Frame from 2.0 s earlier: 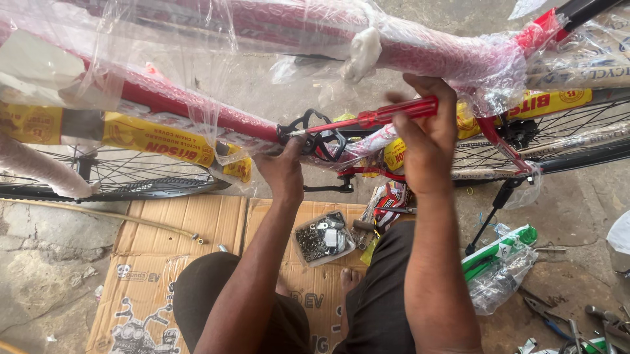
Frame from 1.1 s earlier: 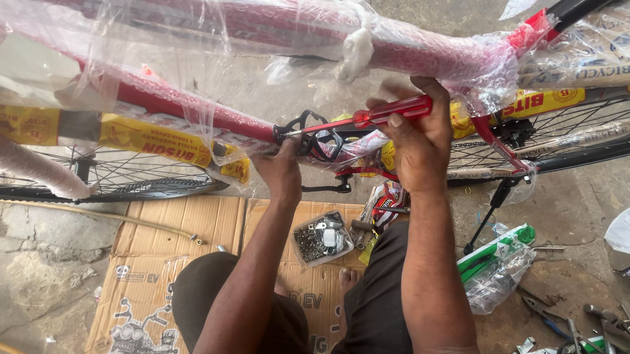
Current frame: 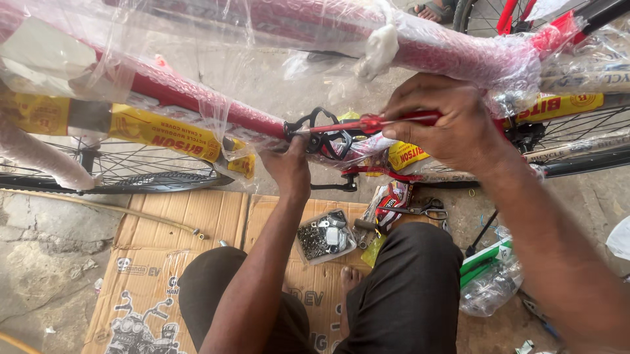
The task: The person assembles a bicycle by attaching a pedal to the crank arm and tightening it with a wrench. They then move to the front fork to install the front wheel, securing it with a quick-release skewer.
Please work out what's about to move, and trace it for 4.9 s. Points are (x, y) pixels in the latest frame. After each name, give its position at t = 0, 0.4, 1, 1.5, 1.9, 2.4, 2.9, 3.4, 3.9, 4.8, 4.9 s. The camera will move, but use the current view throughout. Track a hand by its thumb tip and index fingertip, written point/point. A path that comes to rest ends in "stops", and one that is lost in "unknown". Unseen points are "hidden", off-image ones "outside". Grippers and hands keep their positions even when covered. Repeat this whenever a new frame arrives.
red-handled screwdriver: (370, 124) (357, 125) (344, 116) (354, 125) (335, 118) (351, 119) (359, 135) (347, 116) (317, 108) (372, 194) (376, 203)
left hand: (300, 135)/(283, 132) (298, 137)/(277, 127) (295, 132)/(281, 127) (297, 134)/(270, 125) (297, 133)/(280, 129) (297, 129)/(275, 123) (301, 135)/(285, 130) (296, 129)/(281, 126) (288, 126)/(278, 127) (290, 140)/(272, 131) (289, 137)/(271, 130)
right hand: (387, 131)/(390, 121) (388, 134)/(373, 110) (368, 130)/(370, 110) (364, 135)/(362, 115) (384, 122)/(345, 100) (358, 132)/(342, 113) (405, 146)/(384, 124) (389, 123)/(365, 99) (377, 120)/(338, 106) (380, 212)/(377, 198) (388, 216)/(380, 206)

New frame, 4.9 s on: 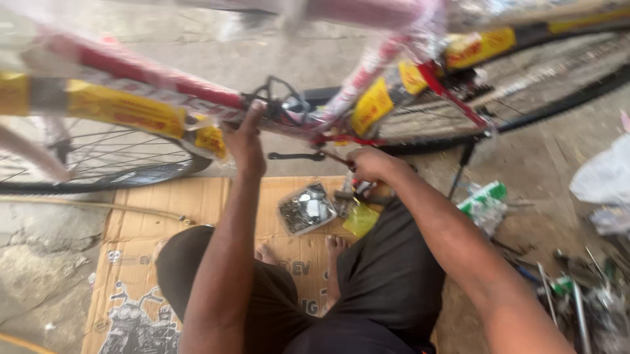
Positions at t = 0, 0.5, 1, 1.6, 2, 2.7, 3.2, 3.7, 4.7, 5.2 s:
red-handled screwdriver: (345, 162) (333, 190) stops
plastic-wrapped water bottle: (490, 218) (490, 218) (490, 218) (473, 231) (331, 128) (172, 73) (196, 59) (200, 82) (225, 84) (254, 95)
left hand: (256, 106)/(240, 102) (243, 113)/(215, 113) (348, 126)/(348, 120) (328, 139)/(322, 119) (336, 153)/(287, 89) (168, 71)/(145, 60) (173, 66)/(160, 50) (106, 56)/(108, 47) (156, 64)/(161, 70) (174, 103)/(175, 92)
right hand: (358, 174)/(351, 167) (370, 161)/(366, 155) (384, 148)/(388, 140) (453, 236)/(463, 237) (374, 172)/(395, 135) (287, 77)/(289, 63) (274, 79)/(272, 78) (274, 81)/(272, 83) (293, 68)/(275, 73) (297, 68)/(287, 68)

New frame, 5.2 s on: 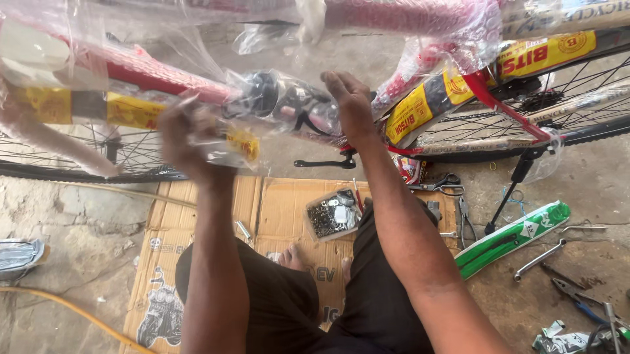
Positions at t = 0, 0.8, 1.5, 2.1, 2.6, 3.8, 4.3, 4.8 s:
plastic-wrapped water bottle: (283, 101) (262, 92) (256, 94) (255, 91) outside stops
red plastic-wrapped bicycle: (340, 136) (340, 136) (340, 136) (340, 136) (343, 141) (412, 129) (493, 148) (411, 150)
left hand: (200, 113)/(201, 103) (256, 96)/(234, 98) (248, 109)/(242, 107) (116, 120)/(108, 121) (67, 139)/(90, 140) (138, 73)/(102, 69) (301, 102)/(310, 105) (411, 122)/(407, 113)
right hand: (329, 74)/(320, 74) (269, 116)/(283, 65) (260, 126)/(260, 79) (263, 123)/(267, 75) (397, 92)/(403, 96) unknown

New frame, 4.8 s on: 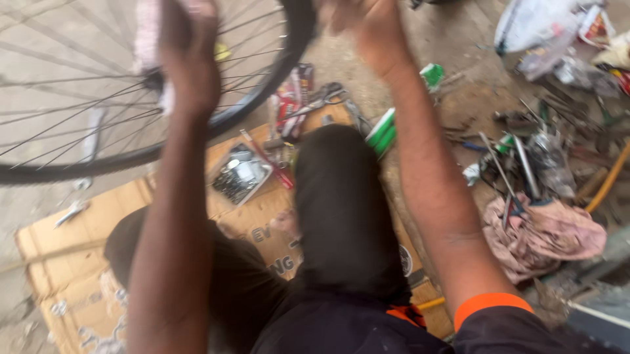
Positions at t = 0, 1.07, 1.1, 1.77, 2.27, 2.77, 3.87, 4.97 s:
red plastic-wrapped bicycle: (236, 39) outside outside outside outside outside outside outside
small steel wrench: hidden (345, 132) (347, 129) (349, 114) (308, 69) (277, 80) hidden hidden
left hand: (210, 1)/outside (223, 43)/outside (223, 46)/(187, 0) (62, 9)/outside outside outside outside outside
right hand: (335, 14)/(334, 4) (342, 128)/(347, 121) (342, 127)/(348, 120) (335, 114)/(346, 116) (263, 41)/(263, 45) (216, 36)/(219, 29) (198, 31)/(205, 22) outside

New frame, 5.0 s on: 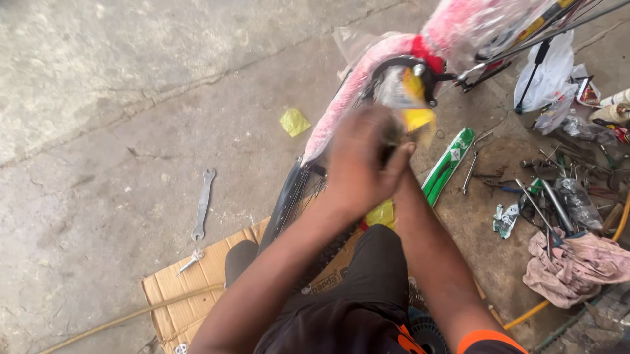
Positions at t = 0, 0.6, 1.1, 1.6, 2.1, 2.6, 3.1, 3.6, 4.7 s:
red plastic-wrapped bicycle: (425, 57) (427, 54) (444, 52) (455, 54) (446, 58) (420, 59) (399, 55) (402, 54) (384, 43)
small steel wrench: hidden (407, 154) (446, 161) (445, 159) (441, 164) (456, 173) (389, 190) (395, 159) (394, 155)
left hand: (402, 151)/(390, 119) (374, 168)/(379, 154) (369, 93)/(364, 73) (376, 95)/(385, 84) (370, 99)/(377, 85) (358, 98)/(357, 90) (347, 93)/(344, 95) (355, 107)/(350, 93) (374, 129)/(371, 117)
right hand: (387, 110)/(381, 104) (385, 138)/(383, 119) (408, 137)/(400, 134) (402, 132)/(402, 134) (398, 135)/(399, 135) (432, 159)/(427, 148) (383, 198)/(377, 193) (400, 163)/(392, 163) (378, 157)/(377, 154)

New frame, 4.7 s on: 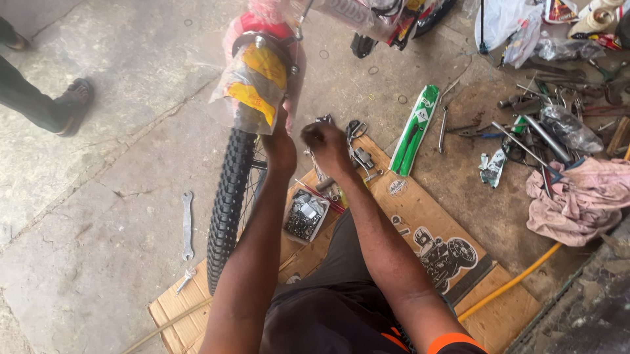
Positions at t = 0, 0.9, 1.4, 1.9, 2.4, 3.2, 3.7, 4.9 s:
red plastic-wrapped bicycle: (268, 25) (259, 26) (263, 26) (275, 22) (276, 23) (283, 20) (276, 22) hidden
small steel wrench: (321, 128) (335, 140) (294, 117) hidden hidden hidden hidden hidden
left hand: (281, 108)/(282, 98) (274, 92)/(273, 85) (276, 101)/(283, 100) (285, 108)/(283, 98) (297, 101)/(290, 82) (283, 98)/(266, 83) (291, 101)/(273, 85) unknown
right hand: (306, 134)/(304, 132) (332, 152)/(331, 144) (294, 105)/(286, 108) (300, 36)/(293, 36) (278, 19)/(279, 11) (304, 27)/(291, 13) (275, 20)/(269, 14) (267, 17)/(255, 9)

